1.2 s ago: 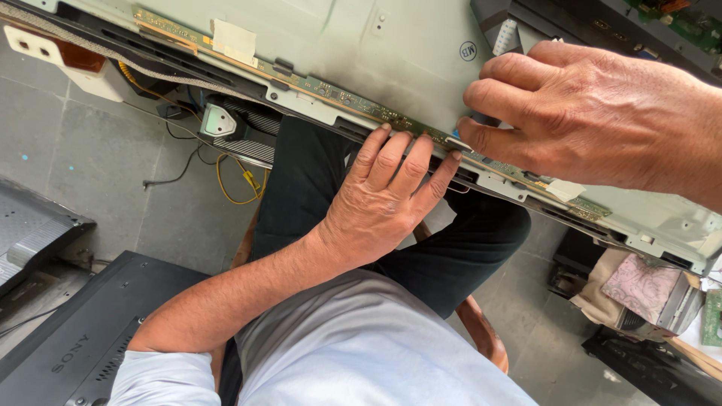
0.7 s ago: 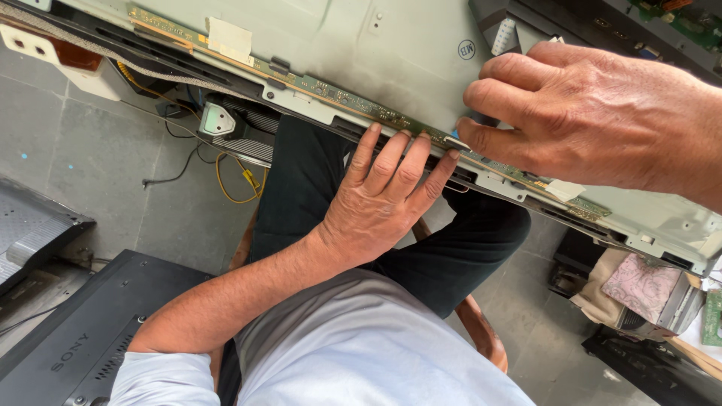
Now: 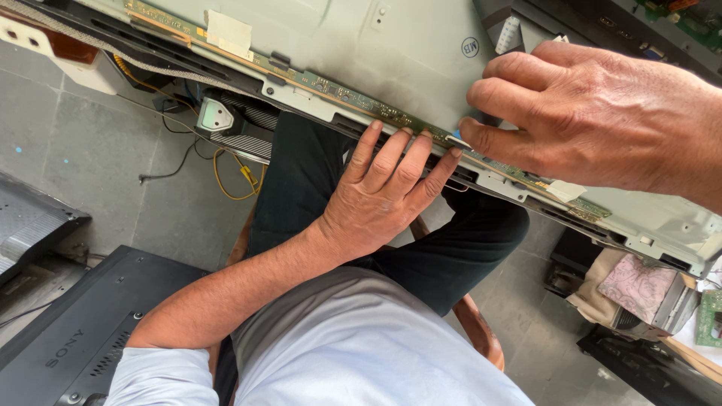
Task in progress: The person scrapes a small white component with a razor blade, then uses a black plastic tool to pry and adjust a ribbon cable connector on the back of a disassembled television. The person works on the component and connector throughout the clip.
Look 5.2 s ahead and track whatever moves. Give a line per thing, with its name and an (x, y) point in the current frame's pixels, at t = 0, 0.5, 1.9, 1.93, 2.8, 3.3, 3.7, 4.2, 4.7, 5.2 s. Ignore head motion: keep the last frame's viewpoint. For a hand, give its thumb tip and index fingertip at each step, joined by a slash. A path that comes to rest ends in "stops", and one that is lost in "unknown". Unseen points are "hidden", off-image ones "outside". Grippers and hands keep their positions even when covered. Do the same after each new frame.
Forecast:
black flat ribbon cable with blue tip: (483, 117) (480, 120) (482, 103) (490, 97) (486, 92) stops
left hand: (433, 180)/(455, 153) (433, 181)/(456, 151) (427, 182)/(450, 150) (429, 181)/(451, 149) (450, 117)/(443, 106) (457, 114)/(440, 110) (454, 110)/(440, 111) (453, 111)/(440, 110) (455, 114)/(440, 110) (459, 118)/(438, 110)
right hand: (534, 134)/(473, 125) (530, 135)/(473, 126) (519, 139)/(467, 112) (517, 138)/(479, 106) (487, 113)/(489, 122) (480, 121)/(479, 125) (475, 119)/(476, 126) (475, 120)/(478, 127) (483, 126)/(488, 127) (479, 125)/(484, 125)

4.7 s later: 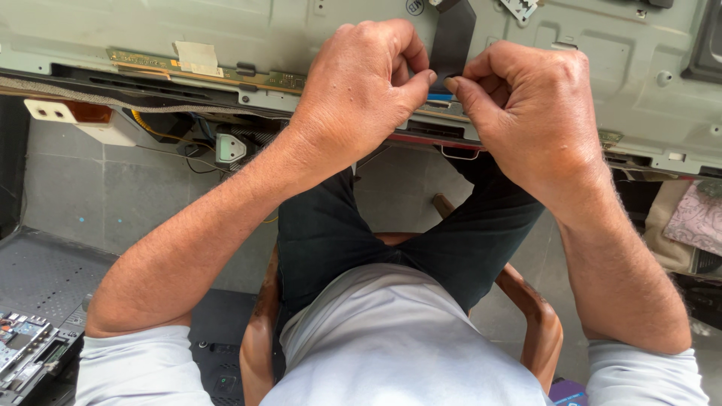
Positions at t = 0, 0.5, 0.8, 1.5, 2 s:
black flat ribbon cable with blue tip: (451, 47) (452, 48) (455, 46) (463, 17) (452, 4)
left hand: (430, 78)/(415, 78) (436, 81)/(412, 79) (436, 81)/(415, 65) (417, 85)/(439, 81) (413, 90)/(416, 98)
right hand: (461, 82)/(468, 82) (458, 83)/(463, 82) (462, 85)/(468, 86) (452, 97)/(465, 100) (457, 122)/(462, 107)

